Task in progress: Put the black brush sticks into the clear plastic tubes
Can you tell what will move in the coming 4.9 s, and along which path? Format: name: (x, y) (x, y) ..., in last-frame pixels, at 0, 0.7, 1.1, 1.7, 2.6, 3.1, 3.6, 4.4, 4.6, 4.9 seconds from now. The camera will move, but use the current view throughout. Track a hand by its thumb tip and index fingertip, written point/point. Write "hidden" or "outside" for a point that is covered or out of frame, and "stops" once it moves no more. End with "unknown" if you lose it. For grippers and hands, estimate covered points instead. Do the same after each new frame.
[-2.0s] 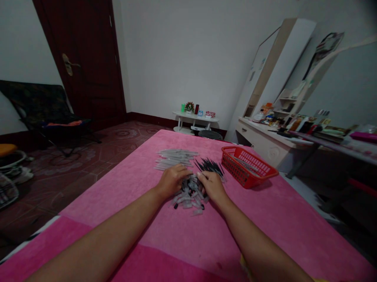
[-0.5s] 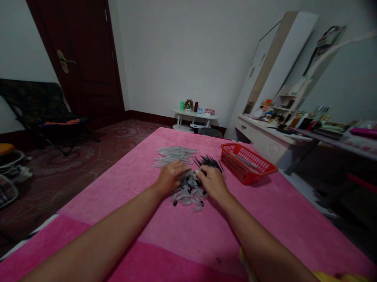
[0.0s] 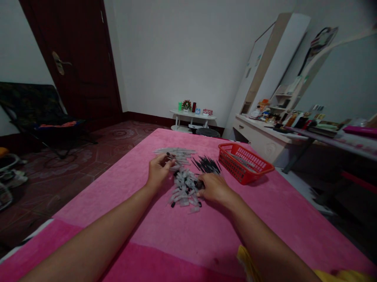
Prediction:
clear plastic pen tube: (171, 161) (172, 163) (174, 164) (180, 167) (190, 166) (250, 156) (252, 161) hidden hidden hidden
small pen cap: (199, 184) (201, 171) (200, 168) (197, 170) (202, 170) hidden hidden hidden hidden hidden
left hand: (176, 159)/(175, 157) (177, 160)/(173, 159) (176, 160)/(172, 160) (179, 163)/(175, 164) (183, 163)/(183, 162) (174, 168)/(174, 167) (175, 169)/(175, 168) (173, 171)/(173, 170) stops
right hand: (200, 194)/(201, 190) (201, 173)/(197, 170) (203, 170)/(199, 167) (198, 171)/(195, 168) (202, 168)/(202, 168) (256, 158)/(258, 156) (265, 160)/(268, 161) (226, 162)/(223, 161) (214, 174)/(209, 172) (211, 177)/(208, 173)

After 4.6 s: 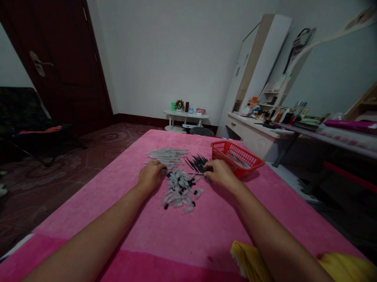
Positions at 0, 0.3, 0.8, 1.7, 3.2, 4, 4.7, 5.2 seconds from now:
clear plastic pen tube: hidden hidden hidden (156, 161) (166, 168) (168, 168) (169, 169) (175, 174)
left hand: (165, 172)/(167, 170) (165, 172)/(167, 171) (165, 174)/(165, 172) (160, 159)/(160, 156) (167, 171)/(172, 168) (169, 171)/(175, 168) (170, 172)/(176, 169) (175, 178)/(182, 175)
right hand: (207, 173)/(202, 171) (204, 176)/(201, 172) (206, 173)/(206, 171) (201, 173)/(200, 173) (196, 179)/(196, 179) (195, 179)/(193, 178) (196, 180)/(193, 179) (191, 177)/(188, 177)

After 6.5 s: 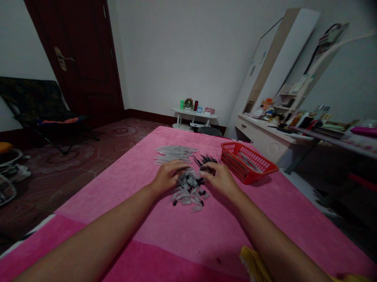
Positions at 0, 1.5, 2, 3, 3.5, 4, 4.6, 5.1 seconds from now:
clear plastic pen tube: (185, 167) (185, 169) (185, 171) (187, 173) stops
small pen tip: hidden (201, 182) (200, 176) (198, 175) (196, 174) hidden hidden hidden
left hand: (186, 171)/(192, 168) (187, 174)/(192, 170) (187, 175)/(192, 171) (187, 176)/(193, 173) (187, 175)/(194, 173) (191, 177)/(198, 175) stops
right hand: (202, 174)/(200, 172) (205, 184)/(201, 180) (202, 177)/(200, 176) (200, 176)/(197, 175) (199, 174)/(196, 175) (201, 170)/(201, 178) (198, 172)/(199, 177) (198, 172)/(200, 181)

